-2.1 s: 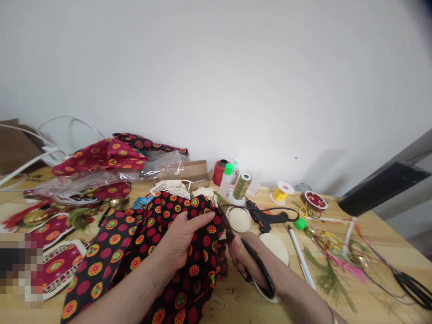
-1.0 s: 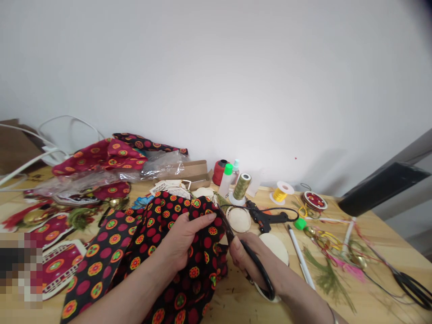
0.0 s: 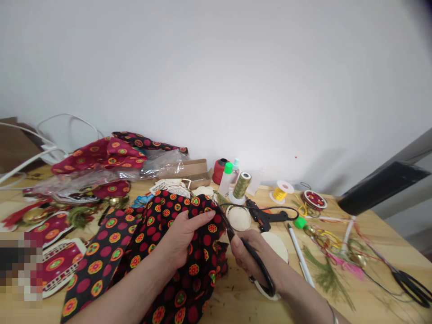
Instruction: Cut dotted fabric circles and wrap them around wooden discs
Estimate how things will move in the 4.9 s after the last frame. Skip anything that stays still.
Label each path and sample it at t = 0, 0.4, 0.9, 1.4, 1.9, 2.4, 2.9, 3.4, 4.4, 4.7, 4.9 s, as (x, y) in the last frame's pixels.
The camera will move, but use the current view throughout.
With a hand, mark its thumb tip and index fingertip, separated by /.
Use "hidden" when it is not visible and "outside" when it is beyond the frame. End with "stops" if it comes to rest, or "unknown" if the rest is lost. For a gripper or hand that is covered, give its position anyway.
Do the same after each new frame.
right hand: (230, 241)/(244, 262) (227, 242)/(244, 262) (229, 238)/(243, 264) (225, 246)/(247, 261) (223, 249)/(251, 257) (226, 248)/(248, 261) (230, 241)/(245, 258) unknown

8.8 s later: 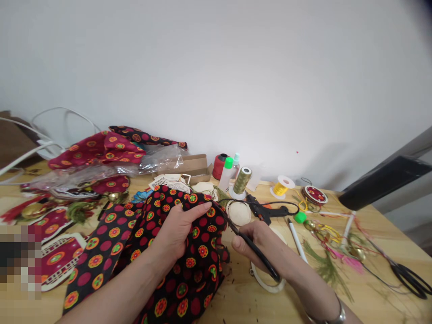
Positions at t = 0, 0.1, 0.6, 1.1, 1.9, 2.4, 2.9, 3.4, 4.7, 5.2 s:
black fabric with colorful dots: (159, 248) (159, 249) (159, 248) (159, 250) (161, 256) (160, 252) (168, 244) (172, 234) (157, 227) (154, 220)
large black-handled scissors: (243, 238) (243, 238) (242, 238) (245, 235) (259, 220) (267, 204) (278, 203) (267, 205) (258, 210) (258, 212)
left hand: (214, 204)/(212, 205) (214, 205)/(213, 205) (216, 208)/(214, 206) (216, 208)/(214, 206) (237, 242)/(241, 235) (237, 290)/(223, 277) (158, 201)/(166, 198) (205, 230)/(203, 223) (211, 211)/(222, 206) (206, 209)/(213, 202)
right hand: (226, 246)/(251, 254) (226, 246)/(252, 254) (225, 247)/(251, 253) (228, 246)/(257, 250) (235, 235)/(248, 230) (245, 213)/(256, 213) (252, 208)/(261, 211) (245, 209)/(252, 213) (235, 222)/(246, 220) (234, 221)/(243, 222)

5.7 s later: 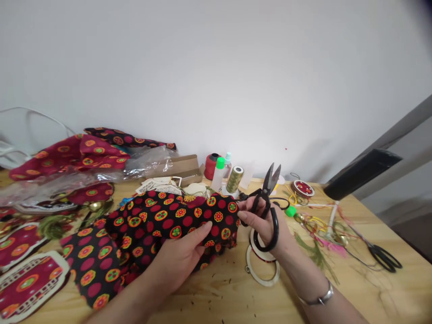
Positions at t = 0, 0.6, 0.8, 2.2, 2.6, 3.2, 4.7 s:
black fabric with colorful dots: (149, 237) (148, 237) (148, 238) (139, 242) (136, 241) (140, 241) (140, 241)
large black-handled scissors: (264, 203) (251, 208) (252, 210) (232, 256) (228, 244) (227, 249) (228, 250)
left hand: (209, 221)/(208, 206) (218, 226)/(223, 219) (217, 226)/(222, 219) (203, 214)/(206, 209) (199, 210)/(202, 207) stops
right hand: (238, 212)/(248, 212) (228, 221)/(236, 218) (228, 221)/(235, 217) (223, 250)/(227, 275) (221, 235)/(215, 260) (223, 242)/(217, 264) (221, 246)/(223, 266)

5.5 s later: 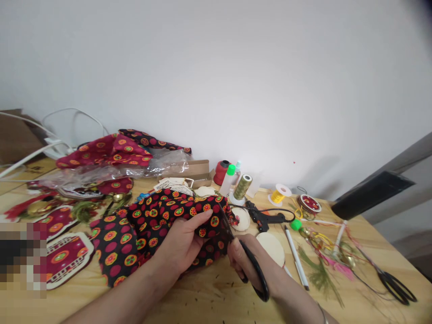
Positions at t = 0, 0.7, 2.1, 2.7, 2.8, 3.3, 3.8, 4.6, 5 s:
left hand: (212, 212)/(214, 207) (211, 211)/(213, 206) (218, 213)/(218, 207) (220, 216)/(219, 207) (220, 215)/(220, 208) (220, 217)/(220, 209) (220, 216)/(220, 211) (210, 213)/(209, 209) (209, 219)/(207, 206)
right hand: (230, 242)/(235, 267) (226, 247)/(239, 265) (229, 248)/(243, 265) (228, 246)/(243, 263) (228, 246)/(243, 264) (229, 247)/(245, 264) (231, 246)/(246, 263) stops

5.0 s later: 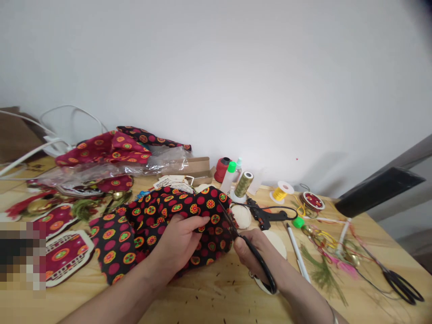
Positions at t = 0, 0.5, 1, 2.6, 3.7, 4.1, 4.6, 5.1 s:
left hand: (209, 217)/(206, 204) (200, 205)/(204, 201) (203, 213)/(200, 210) (214, 213)/(213, 210) (215, 212)/(214, 210) (213, 212)/(212, 211) (214, 211)/(213, 207) (217, 213)/(215, 211)

